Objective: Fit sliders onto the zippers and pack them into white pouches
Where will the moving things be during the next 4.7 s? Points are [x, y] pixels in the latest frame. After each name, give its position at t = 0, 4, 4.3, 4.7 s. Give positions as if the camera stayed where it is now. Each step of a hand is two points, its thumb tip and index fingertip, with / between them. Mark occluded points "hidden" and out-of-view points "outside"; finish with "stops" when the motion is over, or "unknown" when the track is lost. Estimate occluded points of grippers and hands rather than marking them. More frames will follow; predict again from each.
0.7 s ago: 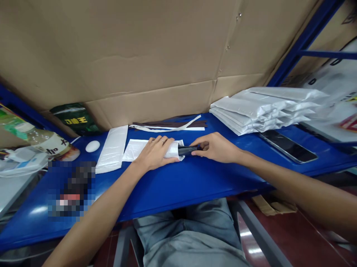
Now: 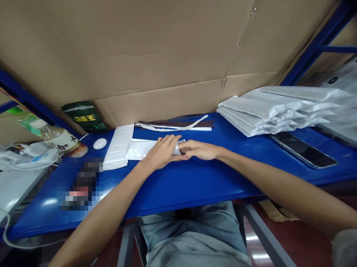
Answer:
white padded pouch: [153, 150] [285, 88] stops
white padded pouch: [119, 146] [119, 146] [122, 142] [125, 143]
left hand: [187, 158]/[183, 138] [138, 147]/[134, 137] [131, 156]/[126, 148] [137, 156]/[130, 145]

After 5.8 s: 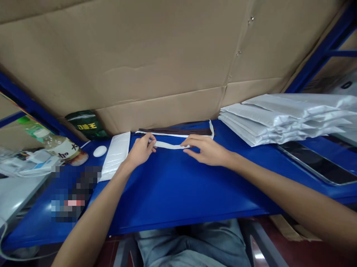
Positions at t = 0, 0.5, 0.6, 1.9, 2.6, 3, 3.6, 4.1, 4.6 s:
off-white zipper: [178, 147] [195, 147] [195, 147] [164, 133] [154, 141] [155, 141] [178, 141] [178, 149] [178, 149]
brown zipper: hidden hidden hidden hidden hidden hidden [176, 130] [178, 131] [183, 134]
left hand: [157, 141]/[157, 143] [180, 148]/[181, 149] [180, 148]/[181, 150] [117, 131]/[113, 129] [180, 154]/[181, 155] [179, 154]/[179, 155] [135, 144]/[130, 146] [141, 138]/[139, 136] [160, 137]/[160, 145]
right hand: [186, 150]/[180, 148] [182, 155]/[182, 155] [182, 155]/[181, 156] [210, 134]/[212, 138] [186, 153]/[187, 152] [184, 154]/[184, 154] unknown

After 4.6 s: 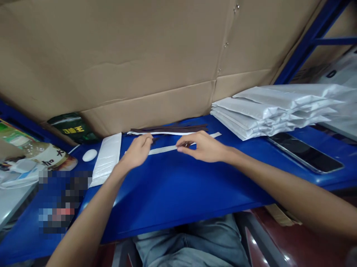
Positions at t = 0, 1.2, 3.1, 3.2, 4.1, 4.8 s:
brown zipper: [173, 133] [154, 124] [171, 147] stops
left hand: [150, 138]/[151, 146] [108, 128]/[105, 135] [131, 153]/[124, 160] [131, 152]/[122, 160] [127, 131]/[126, 131] [129, 131]/[128, 132]
right hand: [179, 149]/[178, 149] [204, 122]/[202, 125] unknown

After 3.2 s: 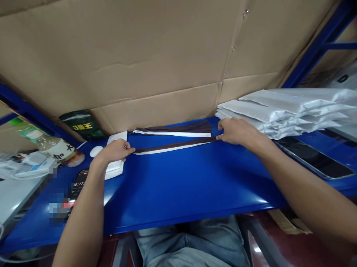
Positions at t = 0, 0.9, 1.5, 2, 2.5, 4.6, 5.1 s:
brown zipper: [174, 130] [175, 129] [172, 135] [174, 136] [202, 132] [178, 131] [176, 145]
left hand: [136, 149]/[128, 156] [134, 129]/[132, 129] [136, 129]/[134, 130] [145, 132]/[143, 130] [180, 145]/[182, 144] [134, 141]/[127, 148] [134, 151]/[127, 155]
right hand: [216, 135]/[221, 128] [212, 133]/[217, 129] [191, 146]/[194, 144] [189, 144]/[189, 142] [180, 149]/[184, 155] [224, 123]/[219, 120] [218, 136]/[217, 130]

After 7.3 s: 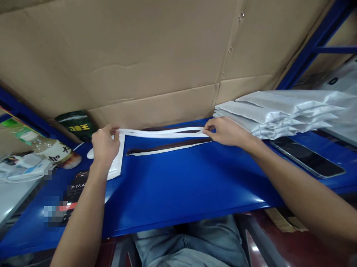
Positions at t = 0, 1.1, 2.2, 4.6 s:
white zipper: [162, 133] [150, 139] [174, 136] [173, 145]
left hand: [121, 133]/[120, 128] [182, 151]/[181, 152] [130, 145]/[128, 148] [143, 127]/[143, 126]
right hand: [205, 130]/[205, 134] [182, 151]/[177, 149] [221, 128]/[222, 131] [195, 138]/[195, 139]

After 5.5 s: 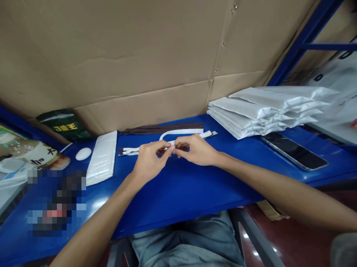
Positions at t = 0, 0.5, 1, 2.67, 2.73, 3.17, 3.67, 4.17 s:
white zipper: [176, 132] [176, 132] [155, 125] [169, 143] stops
brown zipper: [163, 129] [163, 129] [163, 129] [163, 129] [163, 129] [165, 131] [166, 131] [172, 132]
left hand: [174, 147]/[174, 150] [174, 148]/[174, 150] [105, 122]/[105, 127] [131, 151]/[122, 159] [130, 149]/[120, 158] [126, 133]/[125, 131] [131, 128]/[130, 128] [172, 149]/[173, 152]
right hand: [173, 150]/[175, 154] [172, 152]/[176, 154] [203, 123]/[201, 125] unknown

